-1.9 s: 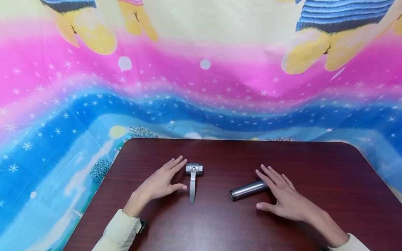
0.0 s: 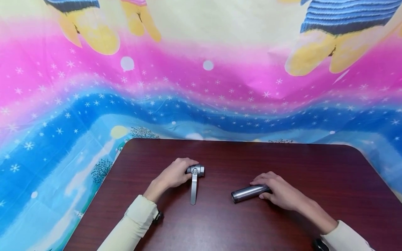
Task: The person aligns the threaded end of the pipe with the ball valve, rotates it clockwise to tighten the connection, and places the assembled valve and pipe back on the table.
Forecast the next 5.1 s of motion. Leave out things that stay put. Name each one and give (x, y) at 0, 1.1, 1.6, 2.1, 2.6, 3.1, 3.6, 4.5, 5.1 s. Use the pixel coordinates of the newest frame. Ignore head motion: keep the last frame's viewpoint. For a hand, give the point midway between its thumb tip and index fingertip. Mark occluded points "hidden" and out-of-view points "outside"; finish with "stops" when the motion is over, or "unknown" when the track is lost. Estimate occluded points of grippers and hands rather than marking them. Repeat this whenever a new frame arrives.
steel ball valve with lever handle: (195, 174) (196, 176) (199, 175) (197, 174) (198, 173) (203, 173) (205, 173) stops
threaded steel pipe: (253, 191) (256, 187) (258, 180) (257, 176) (254, 173) (249, 172) (246, 172) (242, 169) (244, 169)
left hand: (197, 169) (197, 170) (200, 170) (198, 169) (199, 168) (204, 169) (207, 169) stops
right hand: (257, 190) (262, 187) (263, 181) (262, 176) (258, 172) (254, 172) (250, 170) (248, 167) (249, 166)

